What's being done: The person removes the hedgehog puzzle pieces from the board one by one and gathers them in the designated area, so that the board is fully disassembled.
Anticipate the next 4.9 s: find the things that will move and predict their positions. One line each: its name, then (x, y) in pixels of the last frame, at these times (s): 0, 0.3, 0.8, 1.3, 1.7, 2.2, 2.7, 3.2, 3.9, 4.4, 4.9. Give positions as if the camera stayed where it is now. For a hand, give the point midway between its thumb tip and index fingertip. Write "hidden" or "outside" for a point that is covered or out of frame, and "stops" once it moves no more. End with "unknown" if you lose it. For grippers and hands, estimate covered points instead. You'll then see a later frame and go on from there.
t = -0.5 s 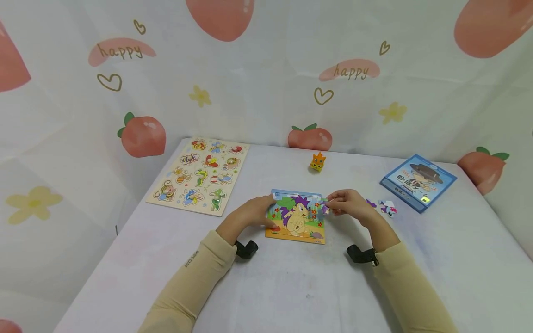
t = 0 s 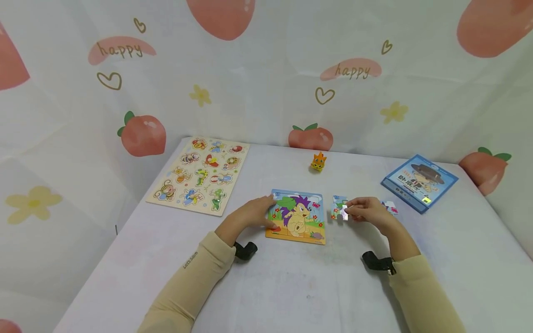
puzzle piece with red flower and purple spines: (339, 214) (343, 217) (344, 222) stops
right hand: (344, 210) (349, 213) (349, 219) (349, 222) (349, 225) (349, 228) (348, 228) (348, 228) (328, 211) (307, 208) (296, 212)

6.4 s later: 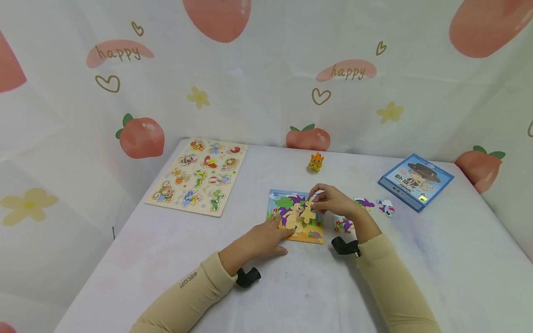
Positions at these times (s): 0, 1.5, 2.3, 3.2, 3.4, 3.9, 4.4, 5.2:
puzzle piece with beige hedgehog torso: (307, 213) (365, 219) (369, 226) stops
right hand: (308, 202) (365, 210) (368, 220) (367, 224) (367, 224) (368, 220) (352, 200) (309, 211)

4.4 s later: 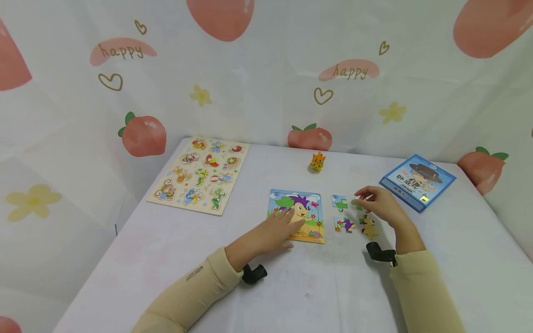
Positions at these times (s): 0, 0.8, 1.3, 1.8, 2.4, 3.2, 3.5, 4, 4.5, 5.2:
puzzle piece with hedgehog snout and flower: (311, 214) (311, 214) (309, 215) (308, 213) (311, 211) (341, 203) (363, 206) (391, 216) (396, 224) (394, 229)
right hand: (353, 200) (310, 211) (305, 213) (310, 211) (313, 210) (346, 199) (370, 200) (394, 210) (400, 219) (398, 224)

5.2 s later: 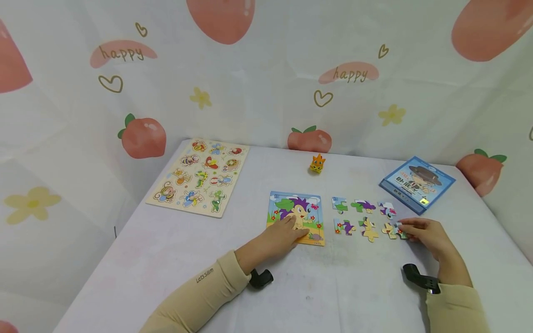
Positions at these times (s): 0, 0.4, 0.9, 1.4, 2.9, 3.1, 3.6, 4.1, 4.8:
right hand: (398, 226) (397, 227) (398, 227) (396, 227) (397, 232) (397, 226) (366, 211) (322, 208) (280, 217)

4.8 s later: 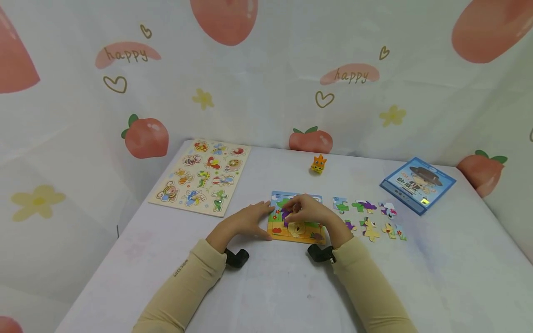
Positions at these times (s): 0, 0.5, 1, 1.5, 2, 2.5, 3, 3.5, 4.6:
orange corner puzzle piece with red apple: (278, 228) (278, 228) (279, 227) (280, 225) (295, 226) (317, 232) (337, 241) (346, 250) (347, 252)
right hand: (281, 217) (279, 223) (279, 223) (281, 217) (297, 218) (319, 224) (337, 233) (346, 242) (348, 255)

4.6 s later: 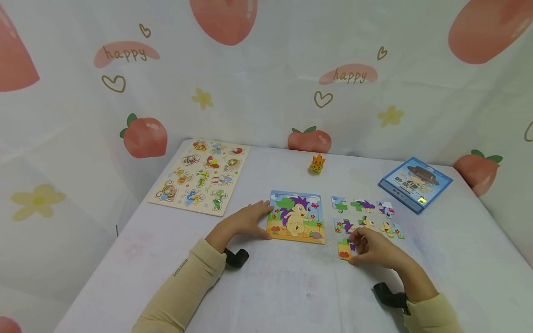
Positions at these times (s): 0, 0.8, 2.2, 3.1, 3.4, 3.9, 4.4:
puzzle piece with hedgehog belly and feet: (295, 228) (295, 228) (295, 228) (295, 227) (295, 226) (302, 224) (322, 226)
right hand: (347, 253) (346, 252) (294, 221) (298, 228) (298, 227) (308, 222) (329, 224)

